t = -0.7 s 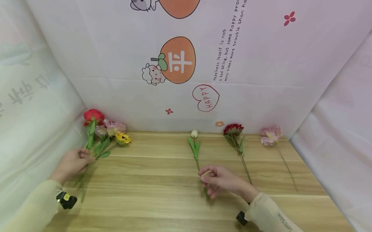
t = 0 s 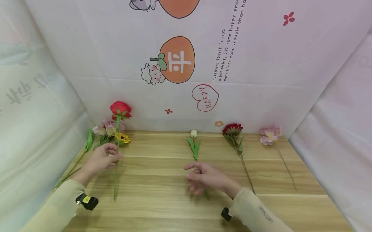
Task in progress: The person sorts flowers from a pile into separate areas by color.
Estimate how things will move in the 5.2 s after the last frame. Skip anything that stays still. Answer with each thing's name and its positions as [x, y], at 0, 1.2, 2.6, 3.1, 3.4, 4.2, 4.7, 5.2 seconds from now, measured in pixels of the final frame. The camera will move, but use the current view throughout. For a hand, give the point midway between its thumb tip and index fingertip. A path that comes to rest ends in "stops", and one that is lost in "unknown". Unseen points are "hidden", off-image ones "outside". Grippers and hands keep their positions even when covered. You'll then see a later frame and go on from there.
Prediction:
red rose with long stem: [118, 137] [153, 141] [153, 154] stops
left hand: [125, 153] [156, 154] [152, 161] [153, 162] [151, 163] [131, 167] [103, 168] [93, 168]
right hand: [189, 173] [153, 186] [154, 186] [152, 188] [153, 186] [170, 180] [186, 177] [199, 175]

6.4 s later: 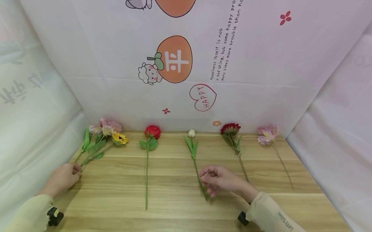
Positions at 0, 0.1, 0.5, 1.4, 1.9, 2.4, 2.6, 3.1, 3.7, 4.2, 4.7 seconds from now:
large pink flower: [103, 138] [103, 138] [104, 136] [108, 124] [130, 121] [153, 120] [159, 120] [181, 128] [196, 125] stops
left hand: [83, 173] [84, 173] [87, 171] [110, 160] [133, 158] [155, 158] [161, 160] [180, 168] [190, 175] [192, 175] [194, 179]
right hand: [205, 178] [205, 179] [204, 180] [203, 178] [201, 174] [194, 155] [190, 149] [183, 145] [191, 143] [190, 148] [193, 150]

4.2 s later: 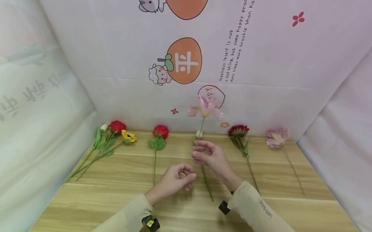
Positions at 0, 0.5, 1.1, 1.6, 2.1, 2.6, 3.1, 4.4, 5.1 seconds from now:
large pink flower: [202, 125] [205, 124] [239, 119] [278, 124] [289, 135] [288, 143] [287, 148] stops
left hand: [199, 175] [201, 180] [183, 182] [143, 174] [121, 170] [114, 167] [109, 165] [100, 165] [98, 162]
right hand: [198, 148] [201, 151] [234, 144] [270, 149] [287, 157] [292, 160] [291, 166] [294, 166] [296, 164]

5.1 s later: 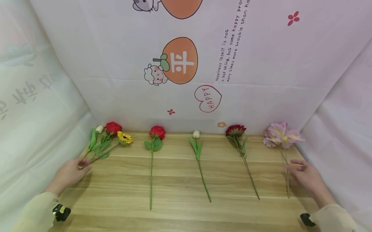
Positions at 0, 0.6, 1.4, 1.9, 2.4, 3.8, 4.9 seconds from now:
leafy red rose: [105, 142] [105, 142] [105, 142] [105, 142] [105, 141] [107, 140] [107, 124]
left hand: [94, 165] [93, 164] [91, 166] [91, 166] [91, 166] [90, 166] [110, 155]
right hand: [292, 163] [284, 160] [275, 163] [273, 164] [269, 164] [261, 163] [254, 162]

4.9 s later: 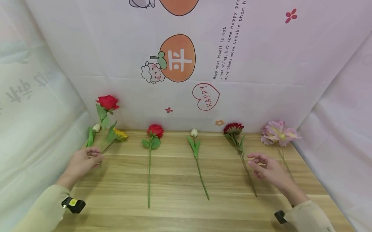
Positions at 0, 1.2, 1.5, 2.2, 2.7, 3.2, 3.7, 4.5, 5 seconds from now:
leafy red rose: [103, 123] [126, 121] [130, 123] [138, 130] [137, 133] [137, 138] [139, 147] [142, 151] [142, 150]
left hand: [107, 154] [138, 147] [141, 150] [152, 157] [152, 153] [151, 155] [149, 160] [148, 164] [146, 161]
right hand: [251, 160] [197, 172] [182, 173] [157, 178] [157, 183] [157, 180] [157, 189] [159, 188] [152, 187]

